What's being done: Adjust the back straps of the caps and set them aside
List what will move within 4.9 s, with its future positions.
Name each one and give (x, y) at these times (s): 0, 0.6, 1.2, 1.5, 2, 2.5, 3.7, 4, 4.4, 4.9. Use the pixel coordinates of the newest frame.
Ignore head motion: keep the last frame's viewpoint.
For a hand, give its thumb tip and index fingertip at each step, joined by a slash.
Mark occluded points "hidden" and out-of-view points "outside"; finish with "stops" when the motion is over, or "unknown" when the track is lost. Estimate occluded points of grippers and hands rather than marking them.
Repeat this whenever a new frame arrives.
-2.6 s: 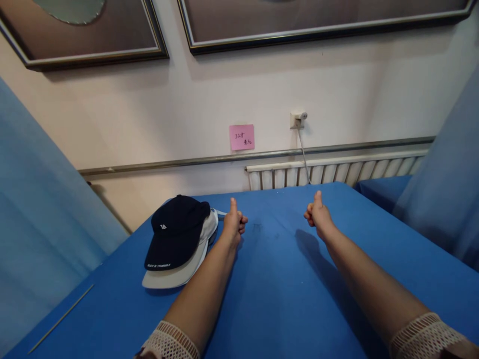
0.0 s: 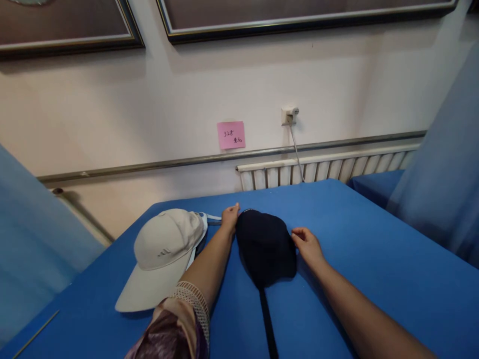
navy baseball cap: (266, 246) (266, 248) (261, 245) (256, 243) (251, 241) (252, 241) (251, 245) stops
left hand: (240, 202)/(241, 207) (250, 263)/(248, 255) (233, 243)/(232, 237) (266, 280)/(277, 270) (248, 270)/(261, 258) (239, 274)/(254, 265) (263, 308)/(267, 296) (264, 308)/(265, 298) (265, 304)/(260, 299) (265, 303)/(261, 299)
right hand: (292, 234)/(291, 232) (289, 239)/(294, 233) (285, 242)/(289, 239) (283, 245)/(287, 244) (274, 276)/(264, 274) (275, 273)/(265, 267) (278, 288)/(272, 282) (278, 287)/(272, 280) (278, 289)/(275, 281) (273, 282)/(274, 278)

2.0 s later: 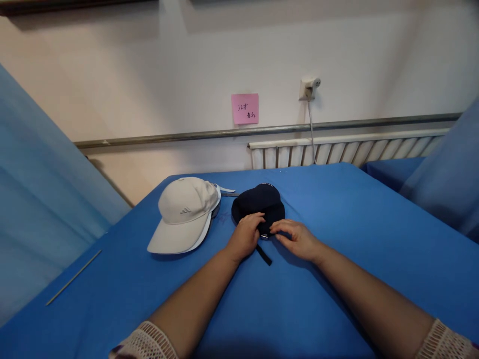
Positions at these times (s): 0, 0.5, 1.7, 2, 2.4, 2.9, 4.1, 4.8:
left hand: (254, 231)/(267, 223) (247, 233)/(261, 226) (268, 260)/(272, 252) (268, 260)/(270, 253) (269, 258)/(265, 254) (269, 257)/(266, 253) (264, 238)/(260, 240) (256, 222)/(252, 227)
right hand: (278, 237)/(269, 235) (279, 236)/(270, 231) (282, 248)/(276, 243) (281, 247)/(276, 241) (281, 249)/(278, 242) (277, 243)/(278, 240) (279, 243)/(276, 244) (280, 225)/(279, 222)

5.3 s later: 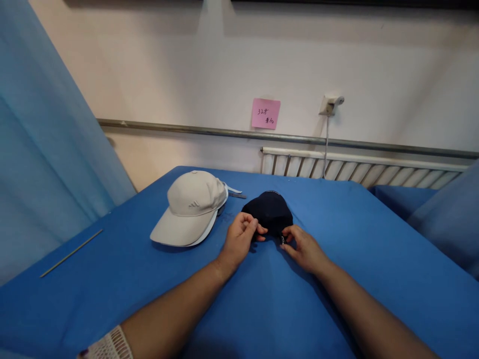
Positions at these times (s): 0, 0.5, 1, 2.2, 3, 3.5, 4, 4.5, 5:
left hand: (259, 219)/(254, 223) (265, 226)/(261, 230) (270, 236)/(268, 238) (265, 228)/(262, 230) (272, 238)/(269, 238) (273, 241)/(272, 241) (272, 240)/(270, 242) (275, 244)/(275, 245) (275, 247)/(276, 250)
right hand: (283, 245)/(282, 236) (281, 248)/(279, 242) (279, 252)/(279, 247) (290, 233)/(292, 227) (283, 244)/(283, 239) (283, 245)/(284, 241) (284, 246)/(284, 241) (283, 247)/(282, 241) (285, 251)/(284, 245)

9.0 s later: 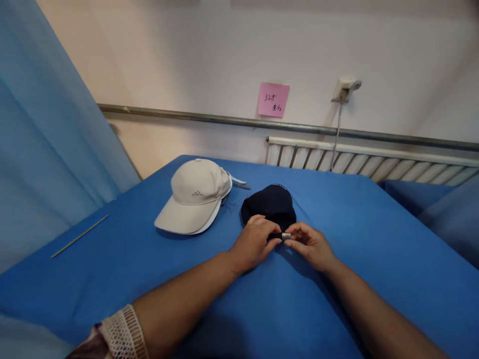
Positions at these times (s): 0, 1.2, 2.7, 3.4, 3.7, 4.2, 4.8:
right hand: (285, 243)/(287, 235) (285, 239)/(285, 235) (285, 238)/(287, 233) (282, 237)/(284, 232) (292, 225)/(291, 220) (286, 228)/(289, 234) (294, 221)/(290, 235)

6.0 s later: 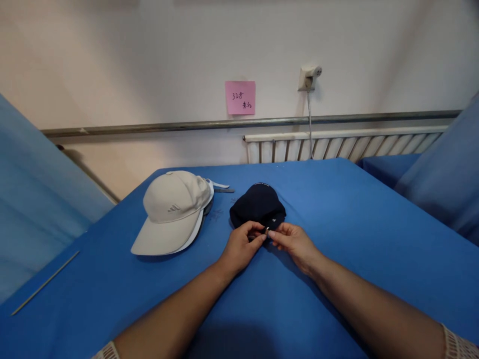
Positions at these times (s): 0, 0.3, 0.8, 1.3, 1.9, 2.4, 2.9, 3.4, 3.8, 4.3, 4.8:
left hand: (265, 236)/(265, 229) (270, 240)/(267, 231) (269, 245)/(270, 238) (268, 239)/(270, 241) (271, 239)/(271, 238) (269, 239)/(271, 238) (270, 238)/(270, 241) (272, 243)/(271, 232) (259, 233)/(261, 223) (255, 228)/(256, 222) (260, 232)/(261, 221)
right hand: (269, 230)/(272, 235) (269, 229)/(275, 238) (277, 229)/(284, 228) (280, 239)/(276, 232) (276, 230)/(278, 230) (277, 230)/(279, 229) (280, 225)/(283, 224) (279, 225)/(280, 224) (280, 225)/(275, 218) (274, 226)/(271, 221) (271, 223)/(272, 229)

